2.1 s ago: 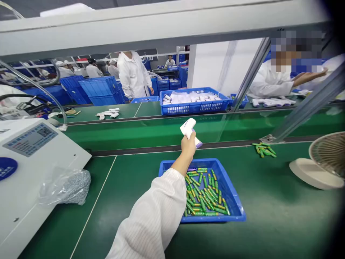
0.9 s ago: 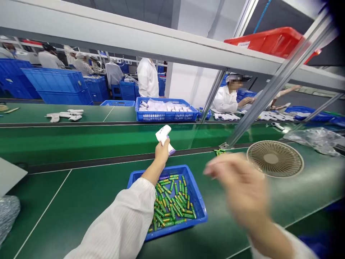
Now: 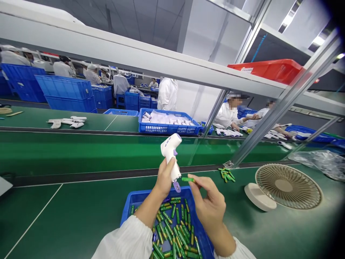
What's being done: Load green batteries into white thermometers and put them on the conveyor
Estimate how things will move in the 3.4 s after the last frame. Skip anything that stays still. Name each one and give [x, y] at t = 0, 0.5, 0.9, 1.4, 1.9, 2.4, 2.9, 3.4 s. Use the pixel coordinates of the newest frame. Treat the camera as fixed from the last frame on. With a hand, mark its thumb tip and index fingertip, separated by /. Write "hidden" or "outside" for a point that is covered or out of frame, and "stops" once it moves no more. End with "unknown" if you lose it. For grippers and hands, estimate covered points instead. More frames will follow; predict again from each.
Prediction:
white thermometer: [171, 155] [174, 163] [169, 161] [167, 158] [163, 159] [158, 161] [157, 160] [160, 160]
green battery: [188, 179] [177, 179] hidden hidden hidden hidden hidden hidden
green battery: hidden hidden hidden [175, 177] [176, 158] [176, 158] [176, 158] [179, 147]
left hand: [176, 157]/[177, 163] [176, 159]/[179, 169] [169, 156]/[172, 165] [170, 155]/[173, 163] [162, 157]/[168, 162] [157, 159]/[163, 164] [156, 158]/[162, 163] [160, 157]/[165, 163]
right hand: [192, 183]/[192, 178] [187, 185]/[179, 179] [175, 213]/[175, 217] [182, 180]/[177, 173] [181, 161]/[179, 163] [172, 160]/[170, 159] [186, 161]/[182, 162] [181, 157]/[177, 155]

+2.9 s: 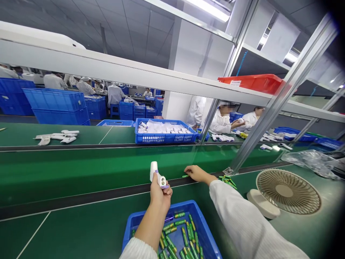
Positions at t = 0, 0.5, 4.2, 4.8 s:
white thermometer: [157, 175] [161, 174] [190, 159] [190, 159]
white thermometer: hidden hidden [245, 208] [170, 174]
white thermometer: hidden hidden [242, 222] [230, 218]
green battery: [185, 176] [184, 165] hidden hidden
left hand: [156, 172]/[163, 177] [160, 171]/[166, 177] [208, 199]/[200, 196] [173, 166]/[174, 166]
right hand: [187, 172]/[183, 173] [182, 169]/[178, 167] [247, 238]/[252, 215] [198, 211]/[191, 199]

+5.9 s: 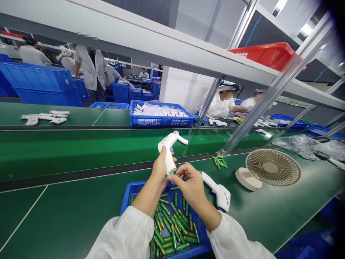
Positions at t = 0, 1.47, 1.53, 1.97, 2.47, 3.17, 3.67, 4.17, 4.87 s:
white thermometer: [168, 153] [165, 158] [165, 157] [165, 157] [205, 136] stops
white thermometer: [218, 192] [218, 192] [218, 192] [218, 192] [220, 185] [160, 150] [171, 153] [165, 153] [172, 154]
right hand: [172, 173]/[178, 176] [170, 177]/[170, 158] [170, 174]/[169, 161] [180, 170]/[177, 164] [225, 192]/[224, 178] [179, 199]/[172, 196] [180, 169]/[175, 166] [179, 194]/[176, 195] [179, 167]/[174, 163]

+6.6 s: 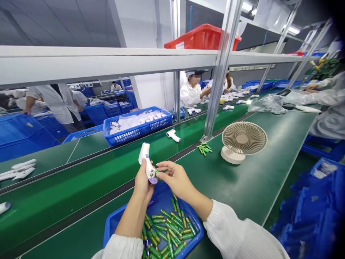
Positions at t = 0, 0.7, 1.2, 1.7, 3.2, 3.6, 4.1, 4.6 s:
white thermometer: [147, 162] [155, 162] [160, 162] hidden [192, 129] stops
white thermometer: [3, 209] [3, 209] [3, 209] [3, 209] [131, 176] [131, 179] [132, 176] [137, 180]
green battery: [156, 172] [149, 173] hidden hidden hidden hidden hidden hidden
left hand: [145, 159]/[152, 161] [146, 161]/[153, 166] [151, 161]/[157, 171] unknown
right hand: [156, 174]/[155, 166] [156, 175]/[149, 174] [157, 174]/[153, 172] [162, 197]/[158, 195] [154, 197]/[161, 205] [163, 215]/[161, 216] [143, 189]/[148, 182] [139, 203]/[139, 184]

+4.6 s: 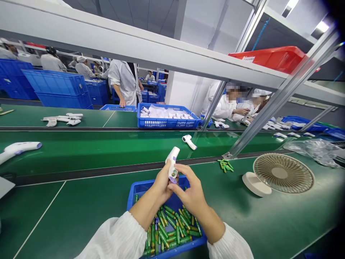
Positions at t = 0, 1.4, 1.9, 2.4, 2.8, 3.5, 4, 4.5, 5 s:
white thermometer: [173, 164] hidden hidden [186, 145] stops
white thermometer: hidden hidden hidden outside [211, 146] [184, 144] [171, 150] [170, 151] [173, 150]
right hand: [171, 183]/[175, 168] outside outside outside [201, 177]/[199, 174] [181, 168]/[180, 165] [174, 196]/[175, 197] [185, 164]/[182, 159] [187, 168]/[183, 163]

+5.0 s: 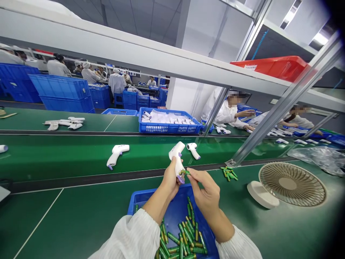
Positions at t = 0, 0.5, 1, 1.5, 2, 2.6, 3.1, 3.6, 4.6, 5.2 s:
white thermometer: [178, 159] [180, 160] [168, 152] [169, 150] stops
white thermometer: [117, 155] [117, 155] [117, 155] [147, 159] [186, 165] [177, 167] [178, 163] [182, 167] [139, 148] hidden
white thermometer: [3, 149] [3, 149] [3, 149] [3, 149] [3, 149] [3, 149] [3, 149] [3, 149] [3, 149] [147, 156]
left hand: [174, 155]/[182, 161] [178, 157]/[184, 167] [168, 149]/[166, 153] unknown
right hand: [191, 177]/[187, 172] [185, 175]/[182, 169] [191, 185]/[186, 181] [184, 228]/[183, 228] [200, 191]/[198, 184] [190, 214]/[189, 219] [193, 184]/[189, 181] [190, 182]/[191, 170] [163, 209]/[167, 212] [178, 191]/[174, 182]

